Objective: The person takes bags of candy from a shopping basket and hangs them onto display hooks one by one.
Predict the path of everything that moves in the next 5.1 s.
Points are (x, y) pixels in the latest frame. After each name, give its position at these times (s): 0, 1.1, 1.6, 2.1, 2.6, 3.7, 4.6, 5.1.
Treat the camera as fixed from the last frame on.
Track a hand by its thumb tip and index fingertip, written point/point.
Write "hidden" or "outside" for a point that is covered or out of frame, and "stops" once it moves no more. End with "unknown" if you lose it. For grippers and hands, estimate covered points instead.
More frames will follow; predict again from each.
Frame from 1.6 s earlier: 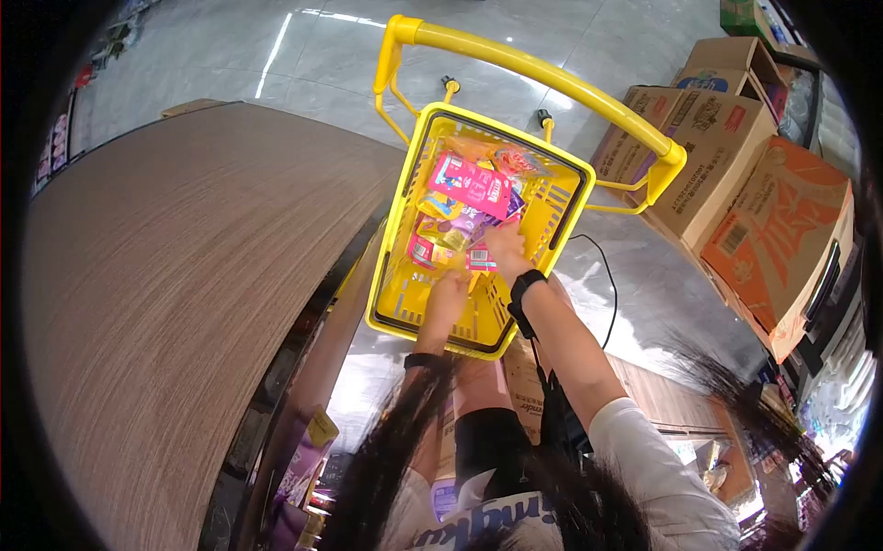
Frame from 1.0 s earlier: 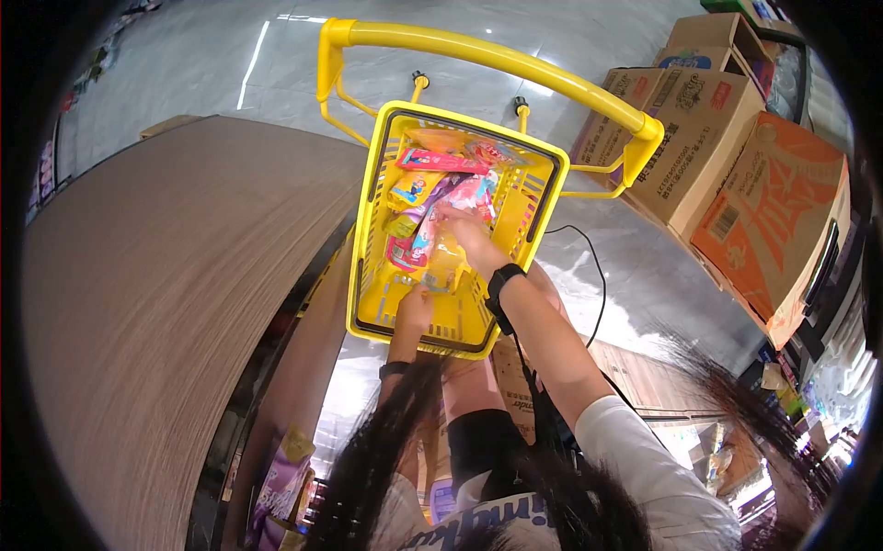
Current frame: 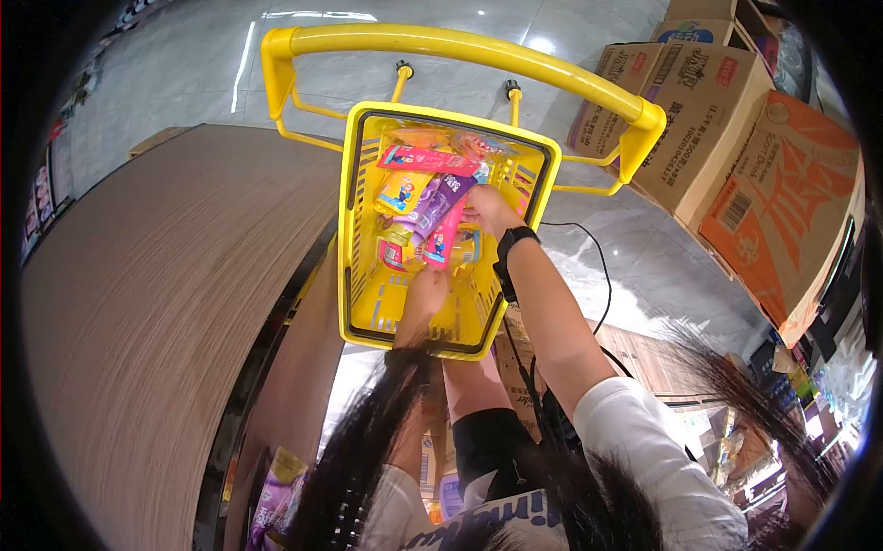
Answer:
yellow and light blue candy bag: hidden (469, 227) (552, 306) outside outside outside outside outside
left hand: (443, 270)/(439, 267) (437, 281)/(434, 276) (438, 338)/(429, 320) (410, 492)/(393, 477) (403, 532)/(385, 513) outside outside (348, 523)/(342, 509)
right hand: (462, 188)/(455, 189) (462, 255)/(454, 239) (566, 335)/(547, 318) outside outside outside outside outside

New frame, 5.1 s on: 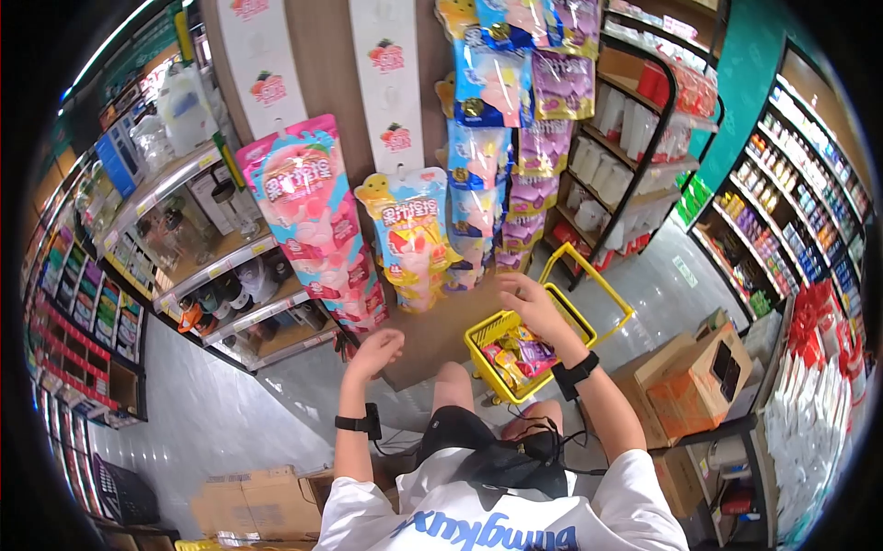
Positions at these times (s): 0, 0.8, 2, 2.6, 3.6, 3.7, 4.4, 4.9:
yellow and light blue candy bag: (560, 324) (560, 324) (560, 324) (545, 358) (536, 353) (538, 350) (507, 365) (453, 244)
yellow wheeled shopping basket: (527, 344) (530, 342) (515, 376) (516, 373) (518, 369) (518, 366) (509, 375) (509, 375)
left hand: (401, 337)/(401, 337) (402, 394)/(396, 391) (476, 386)/(473, 381) (502, 425)/(494, 424) (499, 416)/(495, 413) (503, 409)/(502, 399) (505, 375)/(504, 344) (474, 280)/(468, 267)
right hand: (503, 296)/(497, 280) (518, 407)/(516, 403) (531, 395)/(533, 393) (541, 361)/(541, 356) (541, 358)/(539, 361) (550, 352)/(545, 352) (546, 376)/(533, 367) (496, 300)/(502, 274)

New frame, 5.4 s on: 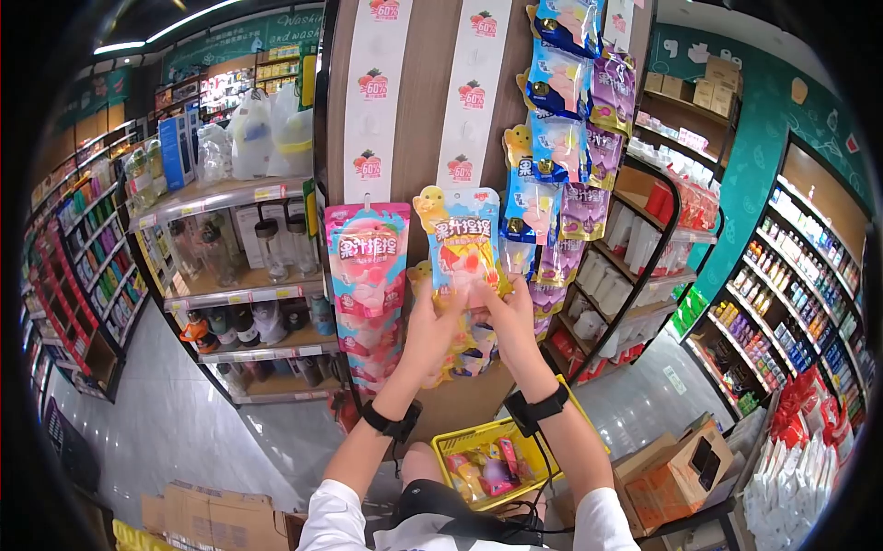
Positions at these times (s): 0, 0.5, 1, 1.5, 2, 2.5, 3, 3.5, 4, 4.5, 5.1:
left hand: (463, 295)/(452, 282) (456, 291)/(447, 278) (459, 285)/(450, 271) (456, 280)/(449, 267) (456, 279)/(448, 265) (449, 272)/(441, 259) (455, 233)/(448, 229) (434, 194)/(435, 207) (437, 189)/(431, 213) (437, 197)/(429, 208) (479, 395)/(492, 385)
right hand: (482, 283)/(491, 278) (476, 282)/(486, 277) (478, 278)/(486, 272) (474, 271)/(486, 272) (473, 272)/(486, 273) (470, 289)/(477, 281) (476, 223)/(474, 228) (463, 207)/(473, 218) (465, 193)/(478, 207) (463, 201)/(476, 214) (512, 365)/(516, 355)

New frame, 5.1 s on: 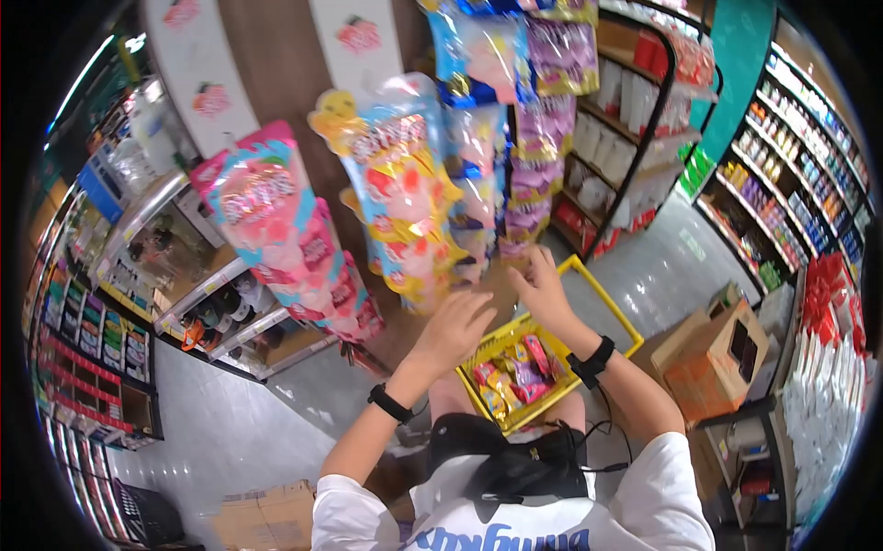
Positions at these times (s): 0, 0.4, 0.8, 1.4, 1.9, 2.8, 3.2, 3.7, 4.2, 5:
yellow and light blue candy bag: hidden (568, 362) (563, 355) (559, 357) (554, 350) (406, 214) (370, 137) (378, 134) (379, 137) (386, 162)
left hand: (479, 324)/(492, 309) (491, 375)/(492, 373) (532, 369)/(532, 367) (546, 363)/(547, 358) (543, 352)/(551, 348) (373, 195)/(352, 175) (318, 80)/(309, 90) (318, 75)/(308, 84) (321, 79)/(308, 87) (392, 237)/(389, 195)
right hand: (513, 272)/(516, 257) (575, 356)/(572, 359) (567, 374)/(571, 371) (558, 374)/(558, 374) (565, 356)/(565, 355) (438, 178)/(448, 171) (373, 70)/(393, 66) (375, 61)/(399, 60) (373, 65)/(401, 68) (477, 229)/(478, 211)

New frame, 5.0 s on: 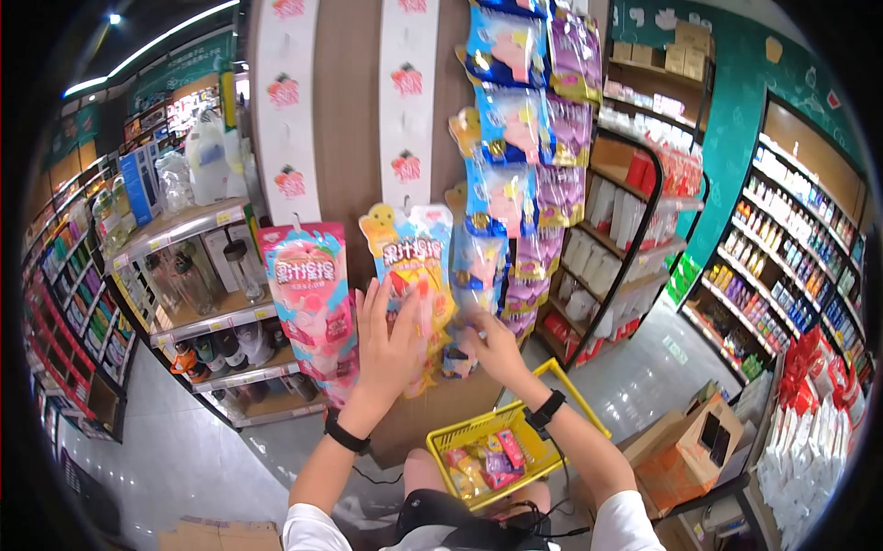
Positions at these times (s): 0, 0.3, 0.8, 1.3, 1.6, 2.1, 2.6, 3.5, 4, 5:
yellow and light blue candy bag: (490, 442) (490, 442) (490, 442) (490, 442) (490, 440) (488, 442) (510, 423) (511, 396) (470, 287) (415, 165)
left hand: (409, 325)/(413, 293) (410, 378)/(403, 354) (469, 439)/(476, 431) (486, 450)/(489, 447) (492, 446)/(495, 444) (490, 449)/(493, 446) (500, 422)/(501, 422) (476, 428)/(467, 415) (463, 366)/(457, 337) (412, 234)/(403, 234)
right hand: (471, 329)/(474, 315) (516, 398)/(517, 398) (505, 457)/(504, 460) (495, 454)/(493, 457) (491, 449)/(488, 455) (499, 456)/(496, 459) (570, 415)/(564, 417) (515, 438)/(511, 417) (483, 342)/(481, 309) (424, 203)/(442, 148)

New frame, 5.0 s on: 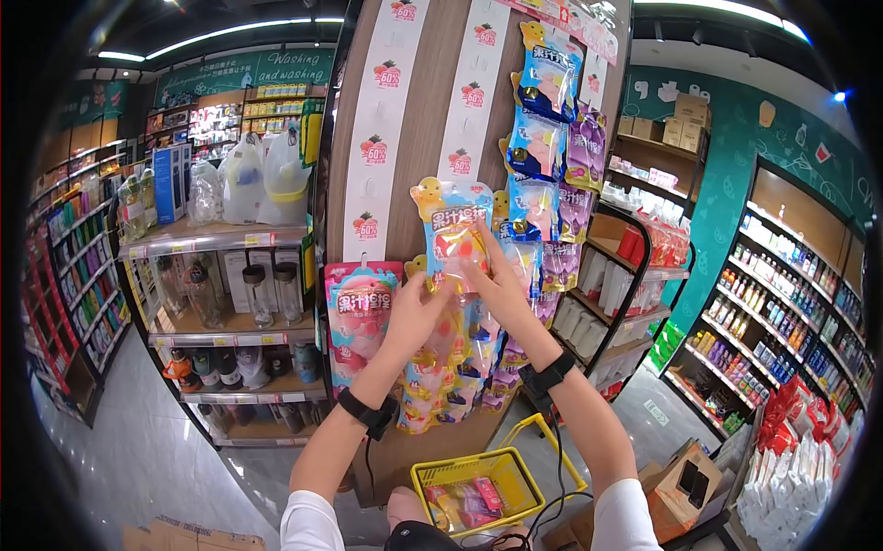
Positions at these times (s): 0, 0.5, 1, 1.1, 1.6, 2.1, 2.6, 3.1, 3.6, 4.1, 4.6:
yellow and light blue candy bag: (455, 231) (455, 233) (453, 255) stops
yellow and light blue candy bag: (447, 514) (447, 514) (447, 514) (447, 514) (447, 514) (447, 514) (458, 500) (446, 508) (456, 502) (483, 458) (511, 427)
left hand: (451, 286)/(439, 285) (452, 284)/(448, 281) (434, 322)/(431, 319) (423, 342)/(423, 342) (437, 459)/(434, 458) (472, 489)/(466, 492) (461, 506)/(458, 508) (450, 509)/(445, 504) (463, 495)/(458, 501) (494, 469)/(495, 471) (507, 418)/(501, 403)
right hand: (467, 263)/(482, 222) (468, 260)/(477, 224) (468, 305)/(483, 261) (477, 333)/(486, 291) (525, 426)/(519, 424) (509, 478)/(506, 479) (467, 500)/(466, 508) (457, 512)/(453, 512) (464, 505)/(463, 507) (495, 468)/(498, 458) (531, 427)/(517, 430)

